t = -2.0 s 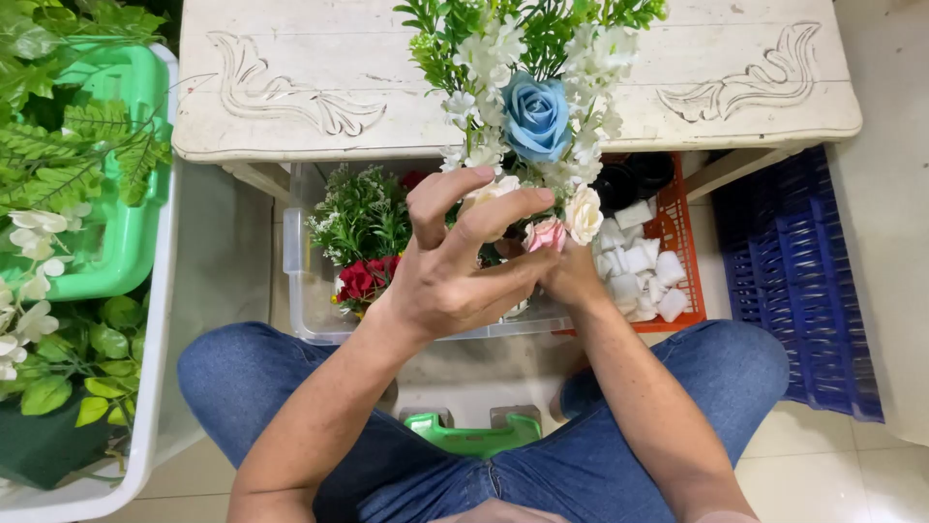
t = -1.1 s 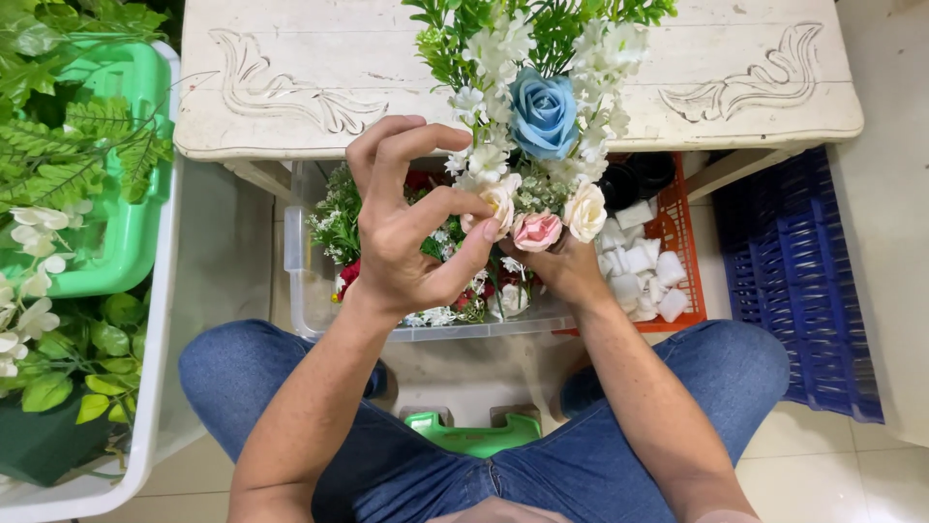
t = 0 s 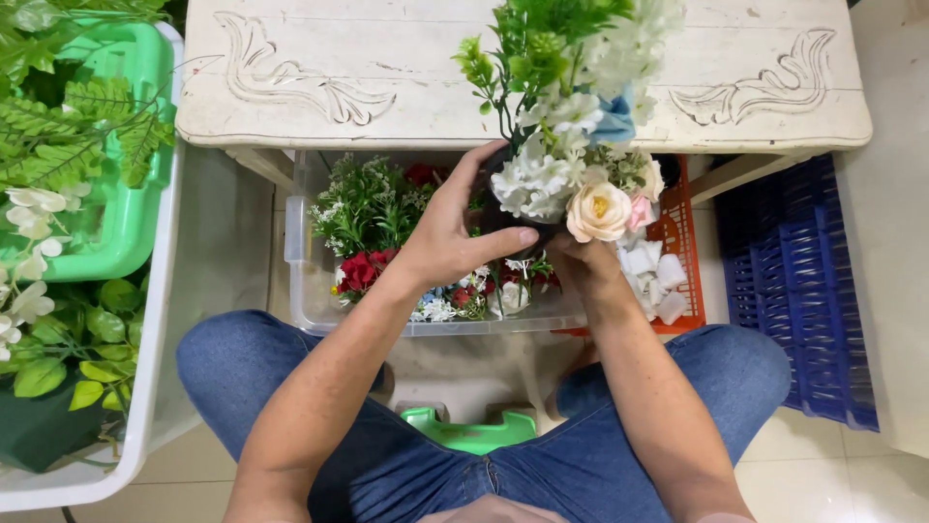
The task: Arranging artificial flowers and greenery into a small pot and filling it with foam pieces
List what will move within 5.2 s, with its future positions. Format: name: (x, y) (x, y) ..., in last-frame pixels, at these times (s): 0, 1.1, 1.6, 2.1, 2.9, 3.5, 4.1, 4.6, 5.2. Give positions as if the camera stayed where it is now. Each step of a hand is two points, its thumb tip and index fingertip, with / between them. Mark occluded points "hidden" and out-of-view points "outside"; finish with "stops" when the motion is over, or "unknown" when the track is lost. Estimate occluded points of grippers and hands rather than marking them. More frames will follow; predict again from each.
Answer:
black pot of artificial flowers: (559, 145) (555, 143) (523, 155) (526, 150) (503, 150) (504, 151) (479, 158) (473, 159) (470, 158)
left hand: (529, 237)/(505, 138) (498, 178)/(472, 154) (470, 154)/(450, 142) (499, 181)/(481, 167) (514, 194)/(493, 136) (484, 181)/(462, 137) (472, 167)/(471, 152) (481, 164)/(465, 154) (459, 163)/(459, 159)
right hand: (527, 226)/(542, 185) (545, 217)/(546, 192) (517, 234)/(499, 212) (512, 232)/(518, 192) (487, 228)/(516, 178) (490, 234)/(518, 184) (466, 260)/(485, 206) (471, 263)/(486, 215) (455, 269)/(474, 212)

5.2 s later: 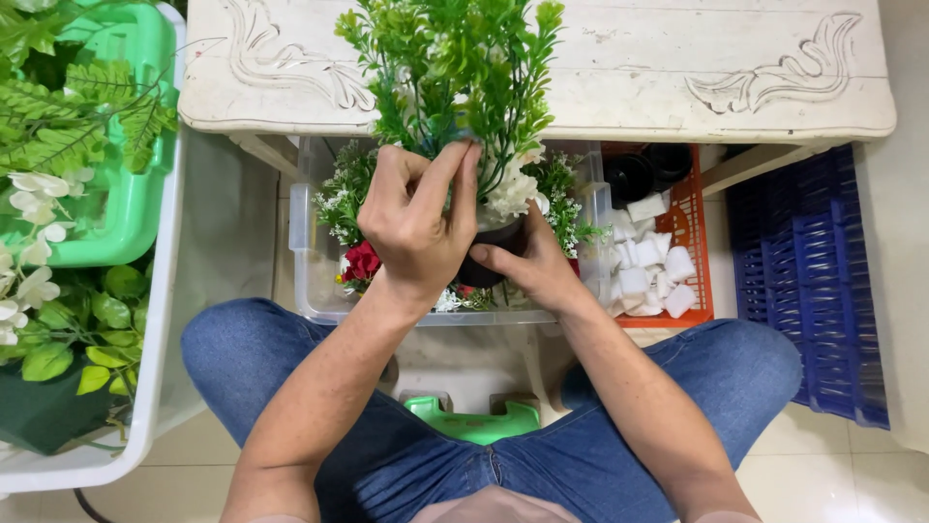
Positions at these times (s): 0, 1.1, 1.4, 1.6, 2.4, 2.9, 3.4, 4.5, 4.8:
black pot of artificial flowers: (479, 142) (512, 128) (533, 122) (550, 114) (569, 109) (579, 109) (601, 102) (581, 119) (569, 130)
left hand: (469, 145)/(470, 141) (522, 233)/(534, 244) (551, 261)/(541, 271) (554, 327)/(580, 316) (339, 138)/(435, 46) (469, 173)/(486, 92) (571, 397)/(586, 388) (518, 177)/(506, 148) (497, 156)/(478, 138)
right hand: (463, 256)/(482, 198) (497, 214)/(509, 176) (532, 201)/(547, 190) (534, 190)/(554, 170) (551, 188)/(569, 147) (556, 186)/(575, 145) (569, 180)/(605, 133) (592, 211)/(567, 155) (571, 219)/(565, 153)

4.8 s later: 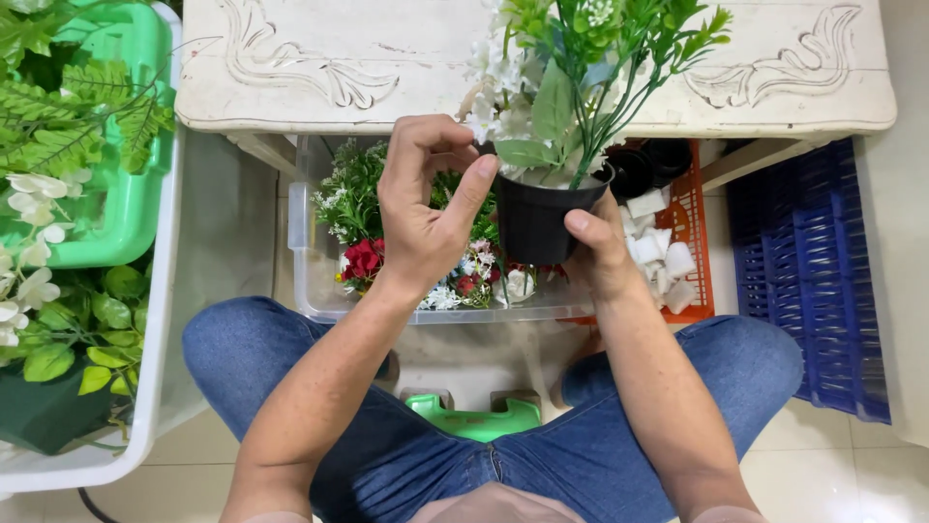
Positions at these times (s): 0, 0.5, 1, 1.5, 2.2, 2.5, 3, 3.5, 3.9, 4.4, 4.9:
black pot of artificial flowers: (563, 128) (542, 129) (535, 131) (544, 129) (538, 123) (507, 122) (526, 122) (529, 131) (533, 138) (534, 129) (526, 125)
left hand: (489, 156)/(470, 137) (462, 145)/(453, 124) (446, 135)/(444, 118) (477, 162)/(475, 176) (536, 219)/(475, 106) (529, 231)/(457, 113) (493, 206)/(497, 145) (483, 207)/(499, 158) (494, 213)/(510, 169) (486, 208)/(490, 141) (496, 209)/(494, 136)
right hand: (566, 218)/(560, 151) (544, 217)/(526, 156) (544, 223)/(538, 175) (525, 221)/(547, 165) (498, 231)/(573, 153) (485, 238)/(573, 183) (532, 221)/(585, 151) (600, 195)/(629, 114) (633, 195)/(605, 122) (583, 192)/(591, 140) (590, 193)/(617, 143)

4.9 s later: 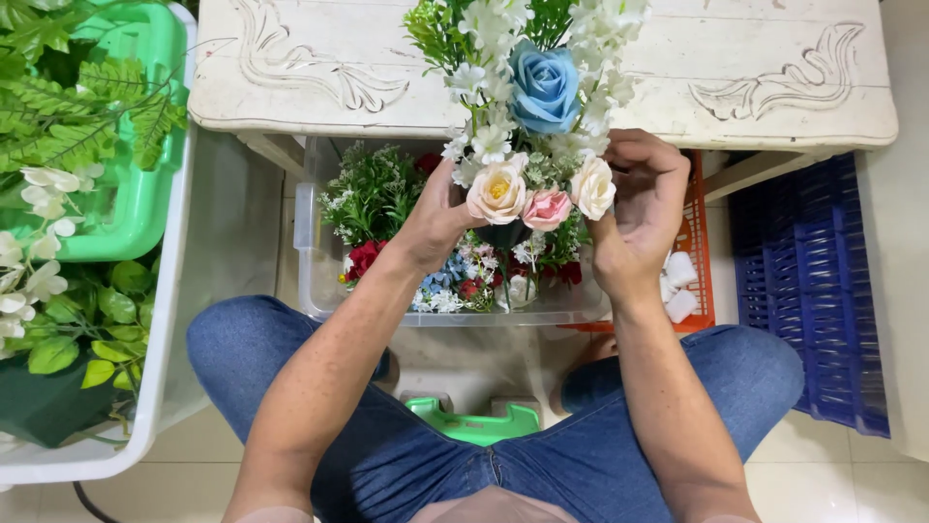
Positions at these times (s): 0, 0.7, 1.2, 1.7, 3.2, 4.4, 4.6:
black pot of artificial flowers: (531, 131) (531, 136) (525, 131) (534, 145) (544, 153) (537, 149) (533, 147)
right hand: (593, 199)/(621, 151) (528, 221)/(534, 198) (531, 234)/(565, 183) (532, 230)/(577, 170) (517, 240)/(555, 204) (524, 236)/(559, 207) (514, 250)/(548, 223)

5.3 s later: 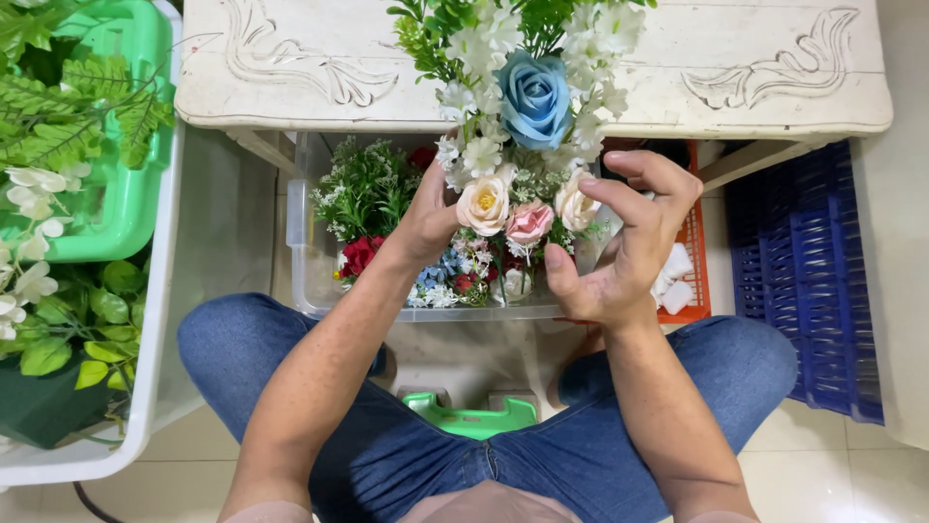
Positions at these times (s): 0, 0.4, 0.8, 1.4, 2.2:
black pot of artificial flowers: (525, 139) (514, 127) (516, 132) (555, 119) (518, 134)
left hand: (488, 206)/(495, 136) (498, 222)/(488, 132) (511, 225)/(496, 143) (479, 155)/(457, 105) (453, 144)/(459, 132)
right hand: (553, 246)/(590, 184) (561, 236)/(586, 198) (568, 191)/(579, 160) (501, 209)/(522, 164) (475, 226)/(514, 156)

